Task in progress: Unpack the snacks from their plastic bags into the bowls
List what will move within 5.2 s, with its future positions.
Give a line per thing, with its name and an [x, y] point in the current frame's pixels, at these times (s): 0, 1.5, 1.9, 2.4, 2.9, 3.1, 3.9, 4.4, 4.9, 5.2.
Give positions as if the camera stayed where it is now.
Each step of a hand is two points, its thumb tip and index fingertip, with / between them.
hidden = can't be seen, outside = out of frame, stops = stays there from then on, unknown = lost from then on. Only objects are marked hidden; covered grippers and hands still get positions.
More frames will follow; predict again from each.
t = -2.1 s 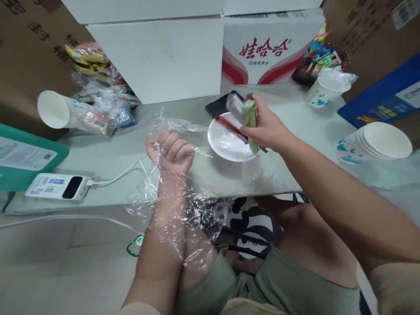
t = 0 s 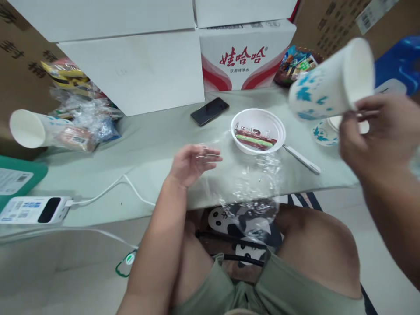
large clear plastic wrap: [243, 184] [251, 192] [257, 195] [256, 195] [254, 180] [256, 178] [262, 178] [262, 181] [266, 171] [258, 176]
left hand: [204, 151]/[204, 156] [222, 159]/[215, 164] [223, 149]/[215, 158] [213, 139]/[210, 150] [210, 138]/[210, 145] [224, 154]/[218, 149] [227, 162]/[220, 148] [222, 157]/[219, 155] [220, 150]/[212, 147] [224, 164]/[213, 143]

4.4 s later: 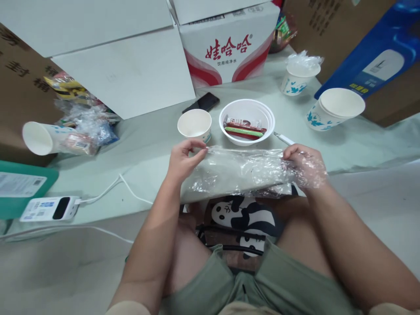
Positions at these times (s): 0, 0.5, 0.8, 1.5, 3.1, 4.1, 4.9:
large clear plastic wrap: [248, 171] [250, 161] [244, 166] [241, 185] [236, 177] [239, 166] [242, 168]
left hand: [207, 151]/[205, 148] [204, 144]/[199, 141] [210, 157]/[200, 138] [198, 155]/[197, 137] [230, 153]/[223, 155] [226, 155]/[223, 159] [247, 173]/[248, 168]
right hand: [281, 154]/[286, 160] [286, 154]/[291, 156] [290, 165]/[281, 164] [238, 175]/[234, 176] [262, 159]/[255, 163] [267, 154]/[258, 162] [246, 170]/[238, 169]

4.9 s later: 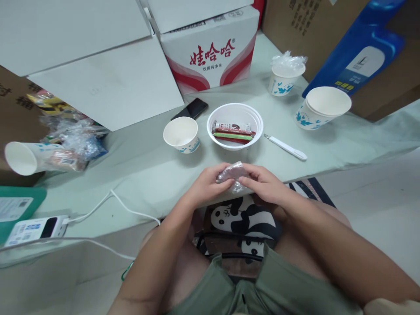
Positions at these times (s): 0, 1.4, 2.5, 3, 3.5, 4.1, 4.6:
large clear plastic wrap: [234, 175] hidden [184, 134] stops
white utility knife: [287, 147] [287, 147] [277, 143] [287, 137] [298, 131] [298, 142] [289, 135]
blue snack packets: [94, 147] [94, 147] [94, 147] [96, 142] [85, 127] [264, 143] [258, 148]
small clear plastic wrap: [91, 140] [91, 140] [91, 140] [89, 138] [81, 123] [263, 140] [258, 145]
right hand: [236, 179]/[228, 178] [206, 199]/[206, 205] [283, 142]/[288, 137] unknown

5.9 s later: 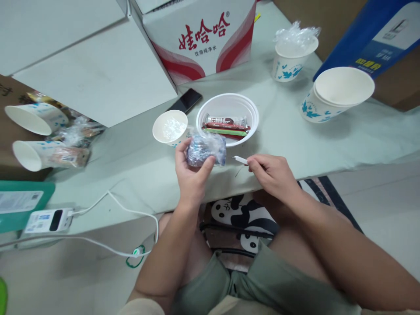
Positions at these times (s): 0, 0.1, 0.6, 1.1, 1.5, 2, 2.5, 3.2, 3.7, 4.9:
white utility knife: [243, 161] [247, 161] [262, 174] stops
blue snack packets: [206, 151] [202, 153] [209, 174] [203, 171] [204, 167] [193, 174] [195, 177] [207, 170] stops
small clear plastic wrap: [207, 146] [203, 148] [206, 174] [194, 175] [194, 168] [182, 177] [180, 180] [193, 174] [199, 182] [196, 192]
left hand: [214, 157]/[194, 141] [208, 157]/[190, 143] [212, 181]/[207, 172] [167, 167]/[164, 170] [185, 159]/[181, 161] [163, 155]/[158, 160] [170, 152]/[165, 157] [171, 154]/[172, 154] [190, 168]/[182, 157] [197, 177]/[198, 167]
right hand: [248, 160]/[246, 171] [252, 160]/[248, 170] [233, 174]/[231, 159] [245, 167]/[245, 165] [225, 174]/[218, 157] [224, 168]/[224, 169] [218, 169]/[215, 168] [244, 171]/[233, 177] [222, 177]/[221, 179] [212, 176]/[211, 159]

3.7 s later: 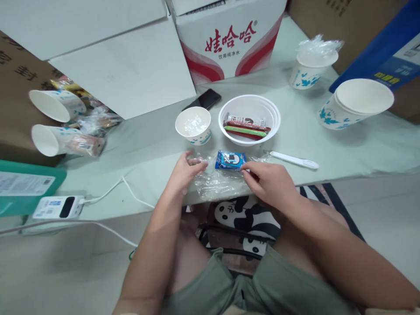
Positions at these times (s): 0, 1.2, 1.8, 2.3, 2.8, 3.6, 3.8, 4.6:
blue snack packets: [230, 161] [230, 164] [232, 166] [245, 161] [264, 149] [249, 111] stops
small clear plastic wrap: [222, 175] [223, 181] [221, 178] [223, 176] [226, 170] [228, 173] [229, 175] [234, 173]
left hand: [208, 162]/[199, 152] [218, 170]/[218, 162] [211, 147]/[217, 166] [210, 146]/[215, 164] [206, 144]/[216, 163] [213, 149]/[220, 163] [219, 152]/[223, 160] [215, 158]/[210, 168]
right hand: [243, 172]/[240, 175] [233, 171]/[231, 154] [229, 176]/[232, 157] [243, 167]/[241, 154] [270, 148]/[270, 140] [259, 136]/[258, 124] [248, 173]/[248, 151] [264, 157]/[258, 160]

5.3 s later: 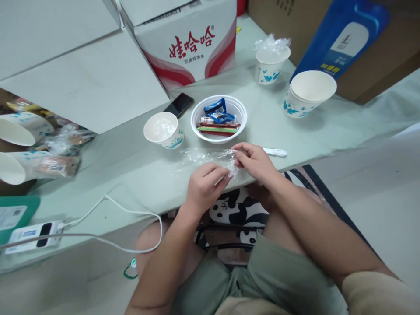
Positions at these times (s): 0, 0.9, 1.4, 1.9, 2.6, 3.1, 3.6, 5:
small clear plastic wrap: [211, 164] [215, 172] [220, 175] [223, 180] [212, 180] [210, 180] [209, 191] [217, 178]
left hand: [231, 174]/[231, 177] [213, 209]/[211, 221] [233, 215]/[226, 225] [216, 167]/[214, 161] [172, 148]/[177, 163] [174, 152]/[176, 161] unknown
right hand: [231, 153]/[230, 153] [251, 143]/[249, 138] [251, 134]/[251, 132] [241, 166]/[229, 140] [261, 141]/[260, 132] [237, 195]/[235, 199] [256, 202]/[264, 206] [242, 165]/[248, 149]

